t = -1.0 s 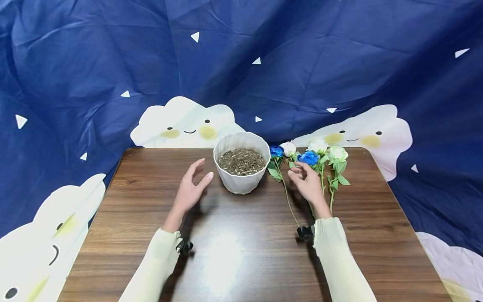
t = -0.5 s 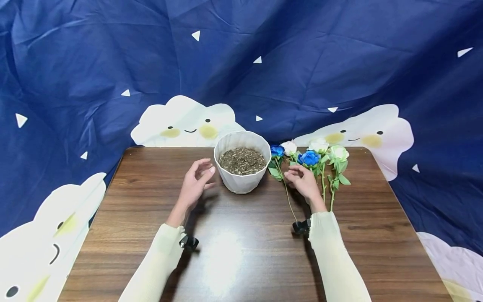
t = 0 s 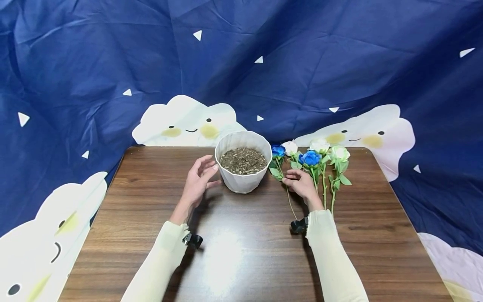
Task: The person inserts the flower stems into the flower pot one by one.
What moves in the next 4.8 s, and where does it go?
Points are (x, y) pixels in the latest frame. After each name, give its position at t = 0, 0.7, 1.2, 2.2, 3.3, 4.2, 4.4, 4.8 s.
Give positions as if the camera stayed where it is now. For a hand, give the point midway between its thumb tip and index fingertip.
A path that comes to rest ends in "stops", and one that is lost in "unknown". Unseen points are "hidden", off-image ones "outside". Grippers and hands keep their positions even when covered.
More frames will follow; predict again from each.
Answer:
dark blue rose: (278, 152) (278, 152) (280, 152) (300, 137) (317, 111) (333, 96) (331, 91) (320, 86)
right hand: (290, 175) (288, 180) (286, 180) (288, 166) (298, 144) (300, 129) (298, 126) (292, 123)

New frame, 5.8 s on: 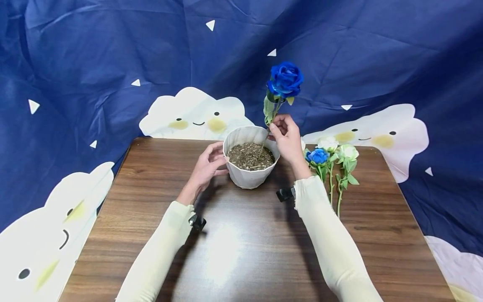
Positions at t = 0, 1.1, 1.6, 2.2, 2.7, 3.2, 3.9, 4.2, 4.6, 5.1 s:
dark blue rose: (285, 81) (269, 89) (262, 91) (259, 94) (262, 91) stops
right hand: (278, 123) (268, 130) (266, 133) (266, 134) (269, 132) (284, 129) (305, 135) (311, 140) (315, 148) (315, 160)

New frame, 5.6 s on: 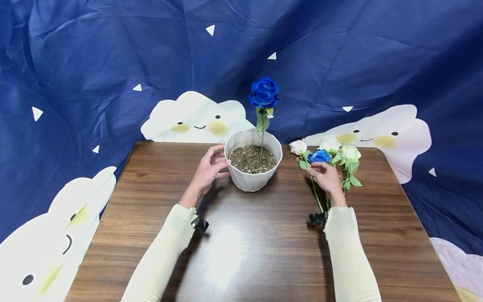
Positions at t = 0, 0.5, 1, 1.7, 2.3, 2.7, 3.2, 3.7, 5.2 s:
pale pink rose: (298, 148) (299, 147) (300, 147) (307, 138) (317, 125) (329, 113) (346, 105) (366, 90) (342, 73)
right hand: (315, 167) (312, 174) (312, 173) (313, 166) (315, 157) (318, 148) (325, 139) (331, 124) (301, 111)

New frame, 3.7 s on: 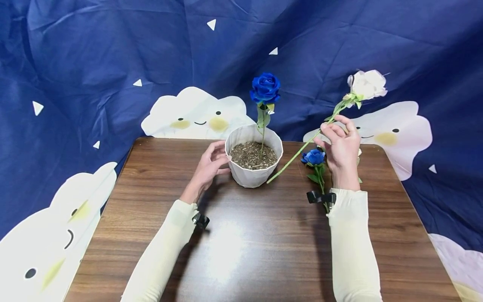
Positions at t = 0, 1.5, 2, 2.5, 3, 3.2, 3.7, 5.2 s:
pale pink rose: (368, 86) (345, 68) (309, 69) (280, 77) (254, 85) (252, 85) (253, 95) (262, 95)
right hand: (332, 121) (302, 107) (280, 111) (265, 116) (256, 120) (255, 120) (255, 123) (266, 127)

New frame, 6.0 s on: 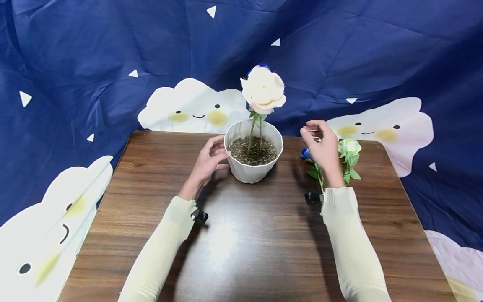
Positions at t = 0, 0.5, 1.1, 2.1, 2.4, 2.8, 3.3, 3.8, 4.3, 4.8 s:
bright blue rose: (306, 154) (306, 154) (306, 154) (314, 153) (313, 152) (314, 148) (332, 133) (346, 126) (355, 116) (360, 103)
right hand: (310, 127) (327, 136) (335, 157) (324, 182) (325, 183) (323, 179) (326, 166) (329, 158) (332, 151) (333, 142)

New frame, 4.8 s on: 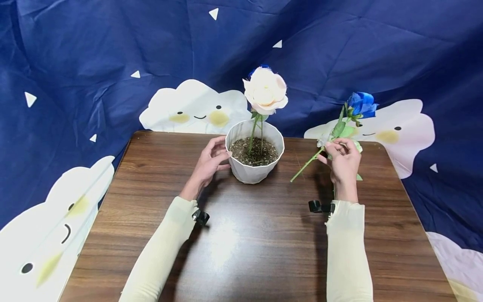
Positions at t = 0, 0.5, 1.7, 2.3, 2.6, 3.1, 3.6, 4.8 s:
bright blue rose: (361, 105) (363, 91) (349, 57) (309, 70) (297, 75) (293, 78) (289, 85) (279, 100)
right hand: (334, 143) (332, 133) (315, 109) (294, 116) (289, 119) (285, 121) (281, 128) (276, 133)

